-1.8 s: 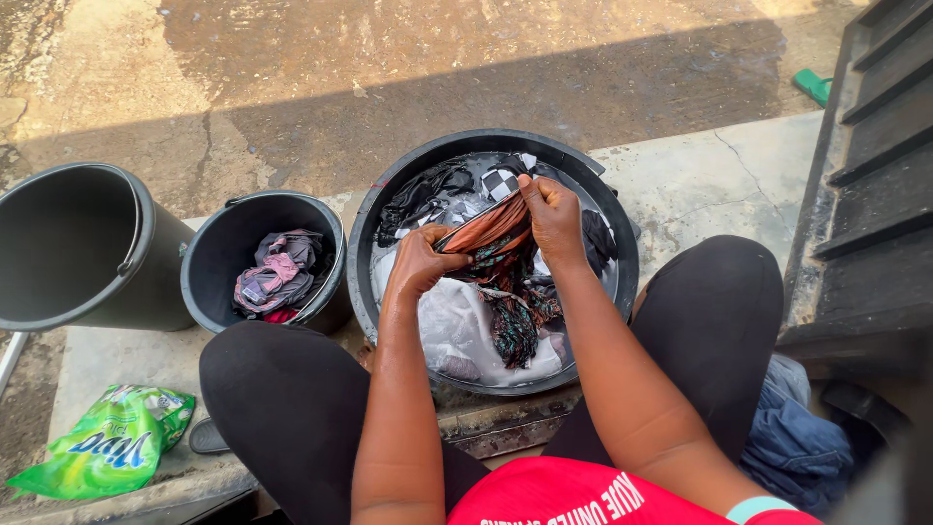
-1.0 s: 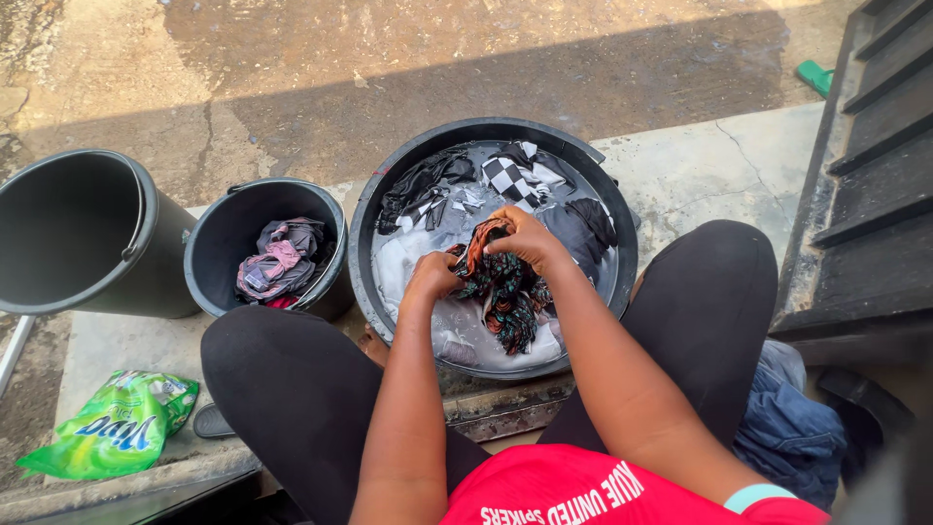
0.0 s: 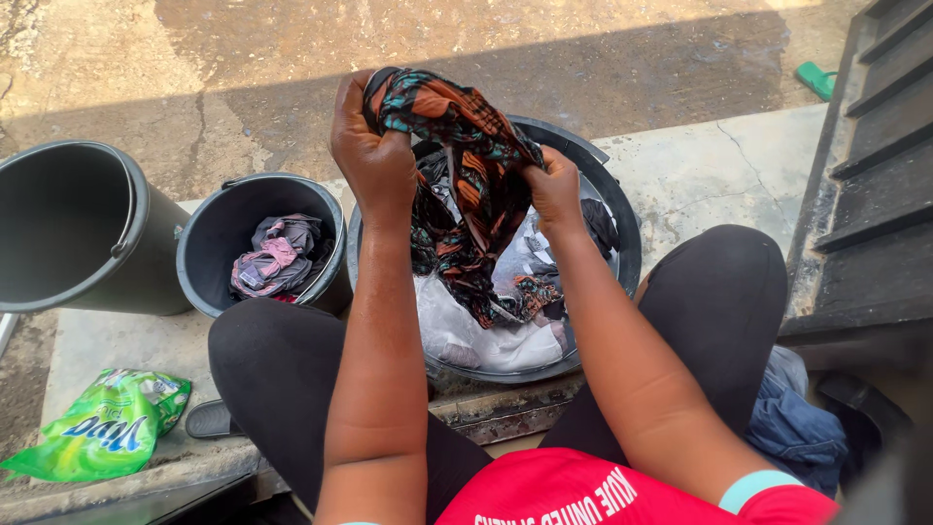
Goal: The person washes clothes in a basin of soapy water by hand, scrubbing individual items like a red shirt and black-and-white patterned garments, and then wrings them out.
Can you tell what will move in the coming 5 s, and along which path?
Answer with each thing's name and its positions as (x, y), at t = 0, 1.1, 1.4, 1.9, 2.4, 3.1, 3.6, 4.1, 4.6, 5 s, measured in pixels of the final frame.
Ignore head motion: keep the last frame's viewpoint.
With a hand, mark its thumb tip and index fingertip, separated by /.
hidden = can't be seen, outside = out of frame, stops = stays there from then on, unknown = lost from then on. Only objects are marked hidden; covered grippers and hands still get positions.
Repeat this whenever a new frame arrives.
black, orange and teal patterned garment: (466, 175) (469, 252) (456, 251) (491, 229) (483, 249) (470, 245) (463, 231) (465, 257) (444, 272) (433, 258)
left hand: (401, 102)/(395, 91) (468, 276)/(453, 243) (462, 267)/(446, 241) (493, 203)/(495, 184) (472, 240)/(466, 183) (439, 240)/(415, 177) (425, 194)/(426, 155) (486, 274)/(457, 224) (478, 319)/(471, 295) (487, 271)/(476, 264)
right hand: (517, 162)/(514, 155) (492, 276)/(496, 260) (471, 268)/(474, 255) (474, 244)/(506, 202) (484, 230)/(483, 196) (487, 232)/(489, 208) (480, 250)/(480, 239) (488, 235)/(496, 213) (491, 310)/(495, 294) (490, 271)/(495, 264)

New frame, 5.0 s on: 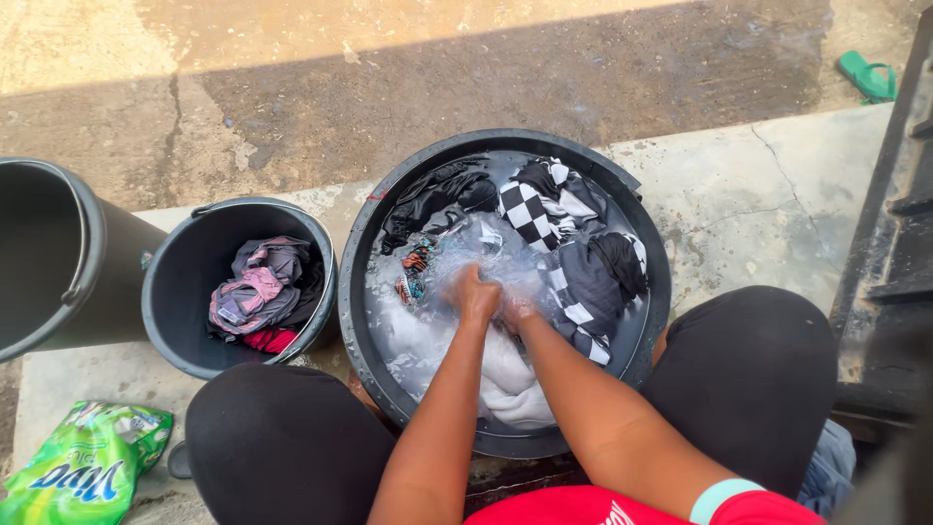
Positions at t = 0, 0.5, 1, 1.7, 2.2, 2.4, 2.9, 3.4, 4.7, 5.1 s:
black, orange and teal patterned garment: (437, 270) (447, 278) (448, 312) (493, 306) (493, 325) (484, 329) (486, 323) (493, 334) (488, 304) (488, 272)
left hand: (496, 289)/(484, 278) (464, 245)/(484, 249) (425, 242)/(442, 255) (440, 246)/(455, 249) (447, 245)/(463, 257) (439, 247)/(455, 260) (431, 237)/(456, 240) (444, 253)/(459, 251) (458, 301)/(451, 276) (467, 328)/(458, 304)
right hand: (499, 287)/(505, 279) (467, 274)/(486, 271) (437, 311)/(450, 300) (434, 297)/(456, 291) (452, 306)/(453, 295) (446, 283)/(459, 273) (432, 330)/(425, 317) (454, 291)/(473, 278) (494, 292)/(501, 288) (488, 301)/(499, 302)

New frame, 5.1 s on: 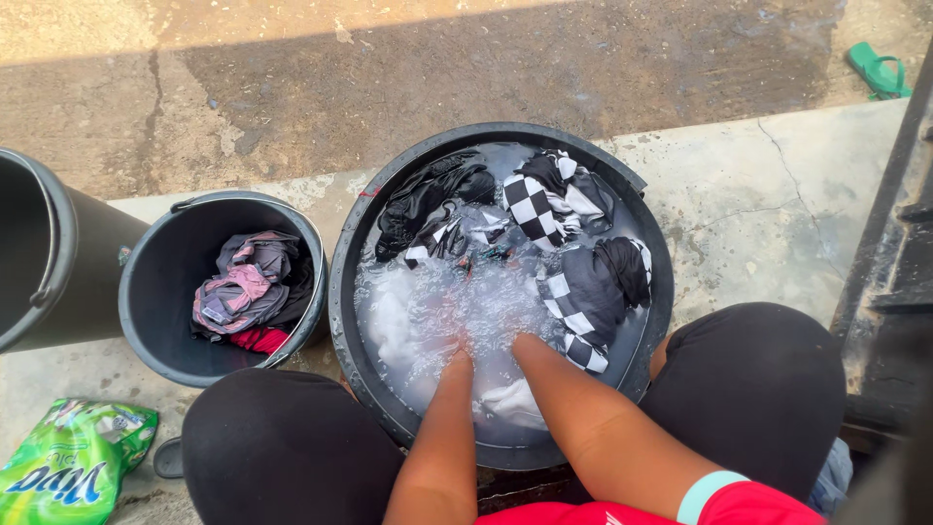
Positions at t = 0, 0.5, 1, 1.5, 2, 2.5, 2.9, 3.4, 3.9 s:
black, orange and teal patterned garment: (481, 284) (486, 328) (482, 320) (482, 317) (495, 328) (507, 346) (511, 341) (486, 349) (477, 320)
left hand: (460, 342)/(451, 317) (452, 298)/(438, 280) (451, 256)/(472, 269) (462, 255)/(479, 272) (473, 260)/(483, 275) (494, 267)/(503, 283) (446, 255)/(466, 270) (441, 264)/(453, 276) (434, 268)/(413, 258)
right hand: (481, 314)/(492, 315) (482, 277)/(494, 284) (446, 310)/(467, 300) (484, 280)/(477, 274) (495, 269)/(487, 263) (507, 265)/(492, 260) (454, 290)/(473, 299) (461, 341)/(458, 348) (484, 290)/(501, 256)

